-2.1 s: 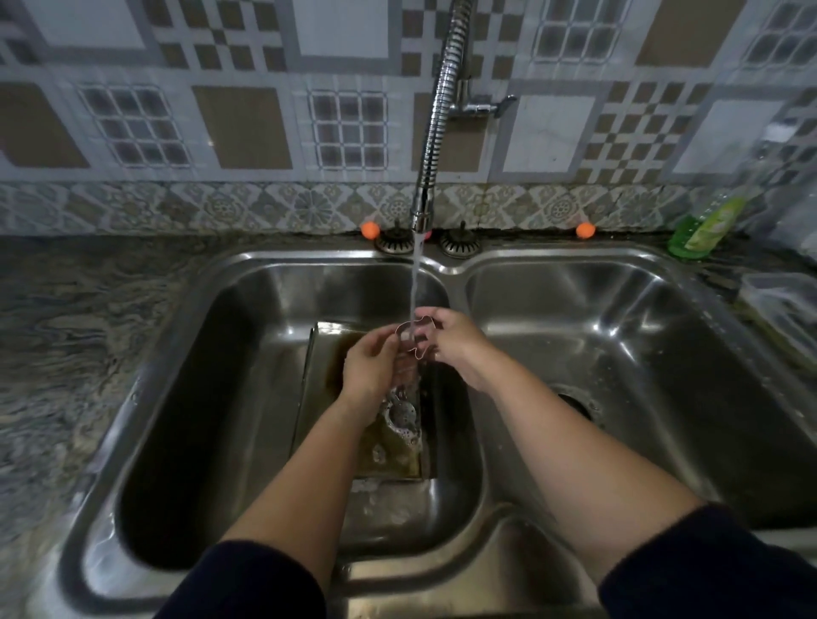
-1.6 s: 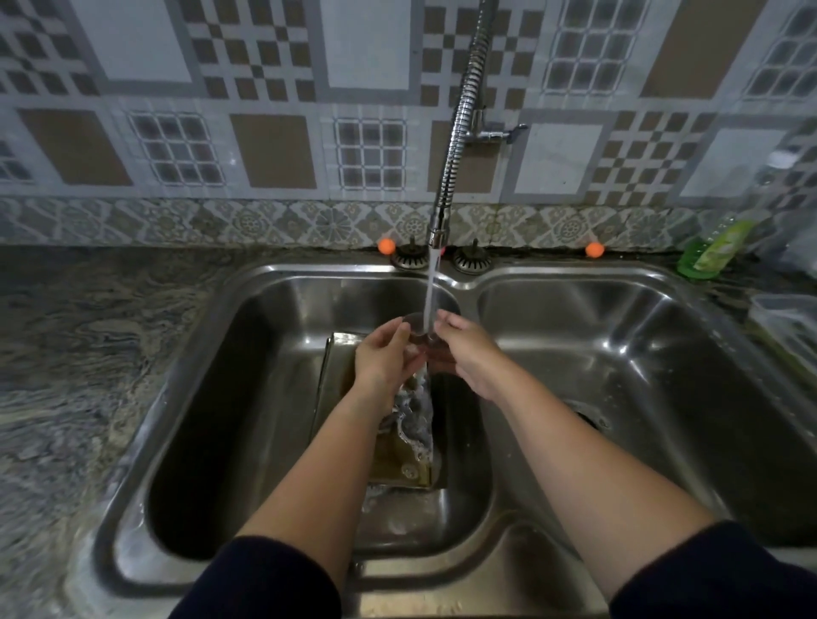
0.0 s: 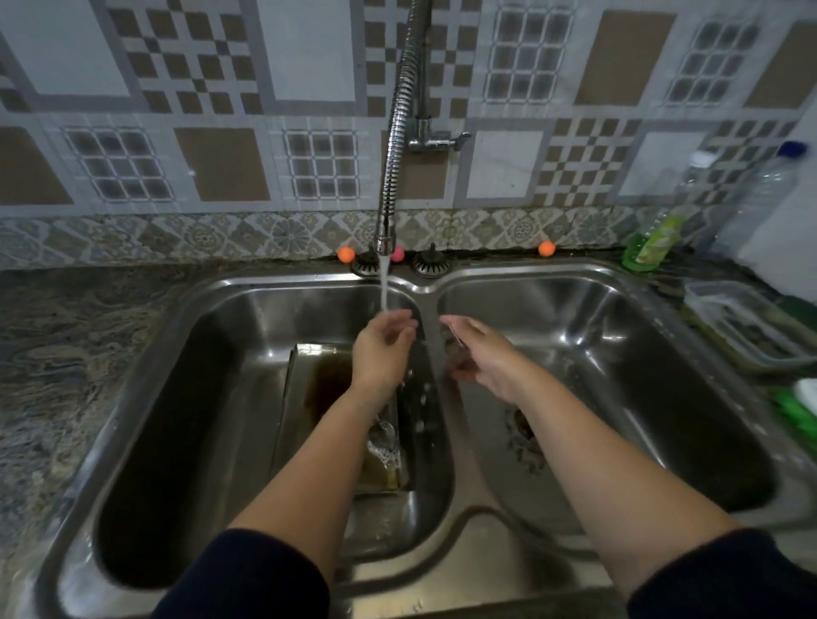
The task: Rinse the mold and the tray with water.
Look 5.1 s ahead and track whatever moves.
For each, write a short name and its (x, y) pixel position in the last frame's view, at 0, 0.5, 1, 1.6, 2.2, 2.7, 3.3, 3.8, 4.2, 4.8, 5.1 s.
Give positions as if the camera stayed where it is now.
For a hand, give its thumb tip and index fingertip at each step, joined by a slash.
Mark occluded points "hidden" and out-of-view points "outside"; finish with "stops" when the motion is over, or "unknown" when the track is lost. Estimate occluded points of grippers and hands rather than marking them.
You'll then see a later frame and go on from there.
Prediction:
metal cookie cutter mold: (456, 350) (520, 451) hidden hidden hidden hidden hidden hidden hidden hidden hidden
metal cookie cutter mold: hidden hidden hidden hidden (363, 418) (379, 360) (369, 357) (382, 341) (388, 336) (479, 335) (579, 419)
left hand: (412, 326)/(413, 313) (406, 338)/(415, 326) (415, 344)/(423, 331) (384, 337)/(394, 325) (350, 426)/(358, 397) (365, 347)/(374, 344) (348, 356)/(373, 368) (377, 355)/(374, 340) (382, 358)/(365, 327) (441, 368)/(431, 344) (490, 391)/(453, 349)
right hand: (448, 318)/(435, 318) (516, 456)/(511, 419) (573, 463)/(571, 437) (414, 361)/(406, 336) (376, 434)/(375, 399) (389, 341)/(378, 347) (374, 317)/(375, 322) (396, 315)/(388, 313) (399, 326)/(395, 307) (462, 330)/(467, 319) (569, 430)/(570, 420)

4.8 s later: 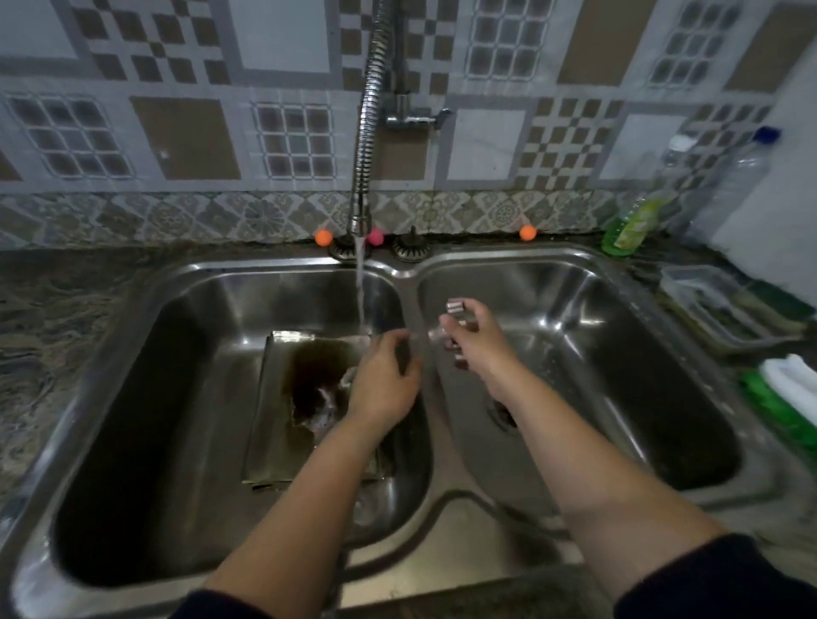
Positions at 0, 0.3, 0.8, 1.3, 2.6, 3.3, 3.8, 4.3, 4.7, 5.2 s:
metal cookie cutter mold: (458, 319) (557, 401) (577, 444) hidden hidden hidden hidden hidden hidden hidden
metal cookie cutter mold: hidden hidden hidden hidden (353, 357) (362, 337) (370, 349) (378, 333) (458, 336) (590, 437)
left hand: (420, 353)/(410, 329) (469, 375)/(433, 334) (473, 377)/(431, 332) (405, 377)/(393, 348) (364, 379)/(338, 341) (353, 349)/(350, 316) (357, 342)/(361, 312) (365, 344)/(354, 310) (435, 345)/(420, 301) (452, 368)/(422, 324)
right hand: (442, 315)/(447, 304) (547, 412)/(548, 403) (580, 430)/(565, 415) (444, 359)/(437, 342) (366, 333)/(363, 335) (372, 322)/(378, 322) (382, 336)/(356, 351) (360, 340)/(382, 323) (434, 340)/(458, 317) (594, 460)/(603, 416)

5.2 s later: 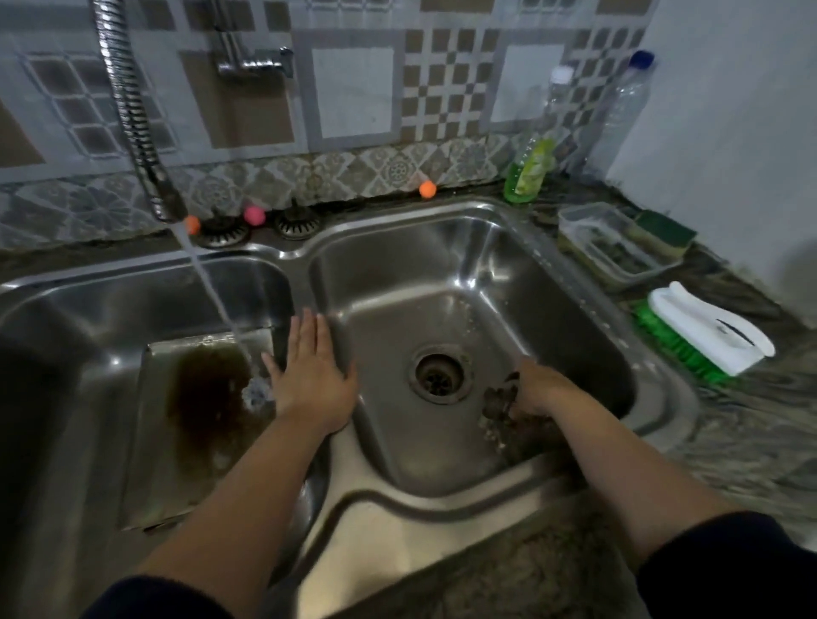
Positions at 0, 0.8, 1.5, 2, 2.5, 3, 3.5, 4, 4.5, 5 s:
flower-shaped metal cookie cutter mold: (257, 393) (253, 391) (250, 389) (239, 360) (246, 338) (229, 330) (328, 305) (521, 375) (517, 380) hidden
left hand: (353, 353)/(313, 310) (303, 353)/(296, 323) (228, 427)/(222, 388) (222, 357)/(227, 342) (220, 333)/(227, 320) (206, 330)/(211, 307) (268, 312)/(275, 295) (356, 342)/(312, 308) (356, 345)/(312, 310) (282, 379)/(268, 345)
right hand: (510, 416)/(517, 370) (338, 355)/(339, 329) (246, 393)/(242, 381) (235, 334)/(230, 346) (250, 324)/(231, 338) (204, 349)/(208, 324) (314, 321)/(332, 281) (526, 389)/(518, 364) (519, 390)/(509, 366) (300, 375)/(283, 344)

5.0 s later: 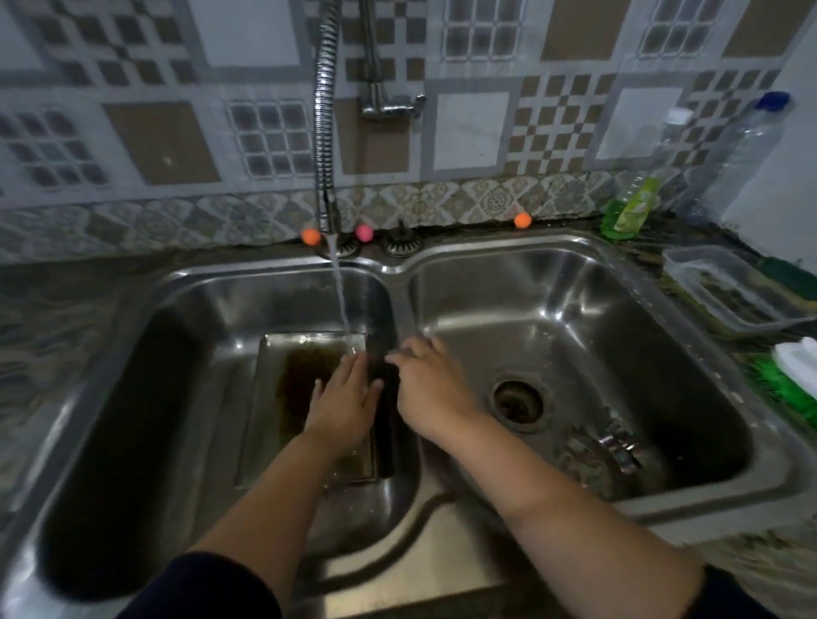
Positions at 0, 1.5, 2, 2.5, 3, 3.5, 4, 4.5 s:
stained metal baking tray: (308, 406) (306, 403) (344, 368) (362, 368) (288, 303) (313, 297) (291, 370) (297, 402)
left hand: (378, 379)/(367, 348) (261, 406)/(251, 375) (338, 367)/(329, 323) (328, 307)/(322, 290) (287, 351)/(259, 327) (333, 350)/(309, 317) (240, 379)/(246, 352) (202, 408)/(215, 391)
right hand: (399, 378)/(386, 348) (340, 423)/(360, 395) (344, 304)/(335, 300) (388, 318)/(376, 302) (342, 249)/(336, 242) (363, 254)/(354, 238) (267, 340)/(251, 318) (318, 343)/(317, 317)

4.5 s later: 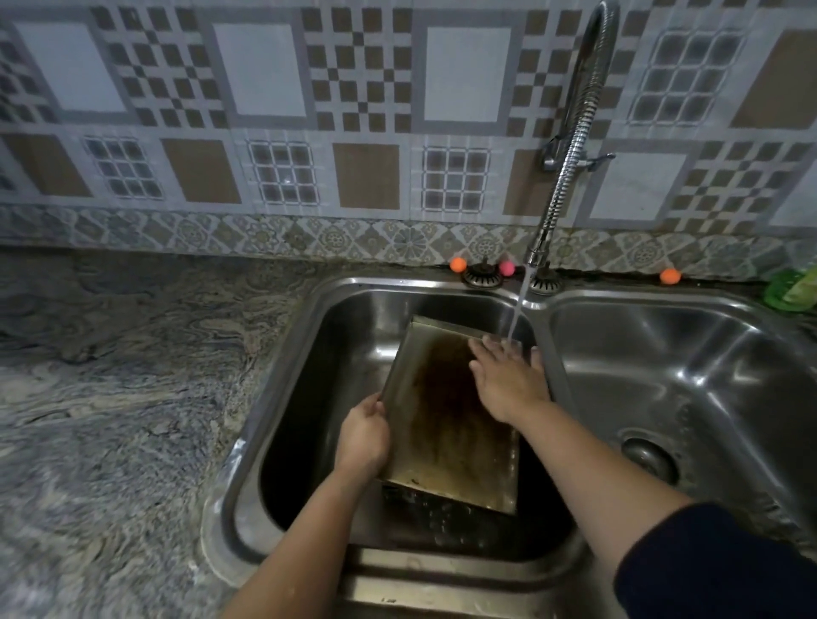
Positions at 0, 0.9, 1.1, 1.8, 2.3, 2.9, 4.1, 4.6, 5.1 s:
stained metal baking tray: (453, 411) (497, 338) (534, 333) (698, 366) (641, 439) (628, 429) stops
stained metal baking tray: (453, 437) (453, 437) (453, 437) (453, 437) (453, 437) (453, 437) (451, 413) (510, 371) (527, 377)
left hand: (375, 398)/(379, 386) (429, 378)/(437, 359) (488, 370)/(500, 368) (599, 395)/(570, 365) (603, 408)/(568, 359) (595, 397)/(563, 357) (406, 407)/(399, 393) (509, 395)/(509, 354) (516, 324)/(506, 299)
right hand: (474, 360)/(470, 337) (547, 337)/(562, 292) (571, 322)/(578, 270) (743, 347)/(752, 312) (681, 425)/(681, 411) (608, 398)/(601, 377) (456, 448)/(457, 414) (511, 317)/(497, 322) (530, 310)/(506, 307)

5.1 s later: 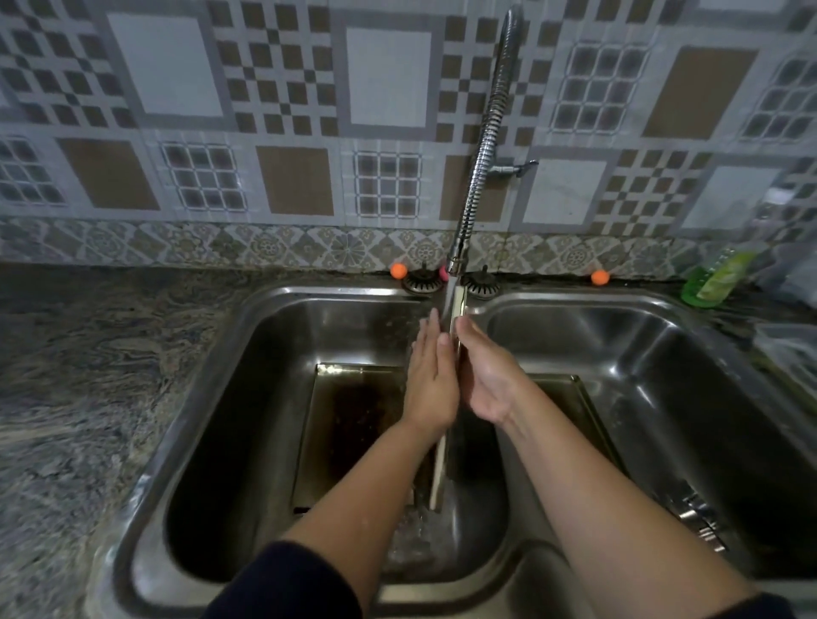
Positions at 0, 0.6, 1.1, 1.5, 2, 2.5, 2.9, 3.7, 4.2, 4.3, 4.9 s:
stained metal baking tray: (449, 389) (423, 382) (429, 349) (399, 376) (395, 418) (435, 376) (521, 311) (577, 437) (562, 441) stops
left hand: (444, 332)/(437, 307) (449, 319)/(445, 285) (421, 373)/(404, 351) (368, 369)/(373, 358) (329, 409)/(358, 416) (376, 389)/(401, 393) (482, 370)/(487, 363) (509, 398)/(490, 356) (507, 397)/(491, 353) (508, 394)/(491, 354) (408, 438)/(396, 406)
right hand: (458, 318)/(436, 315) (474, 310)/(442, 308) (450, 304)/(426, 309) (406, 317)/(395, 311) (426, 395)/(430, 359) (459, 348)/(467, 281) (555, 303)/(565, 229) (607, 408)/(615, 380) (576, 426)/(580, 407) (567, 425)/(568, 406) (428, 445)/(418, 406)

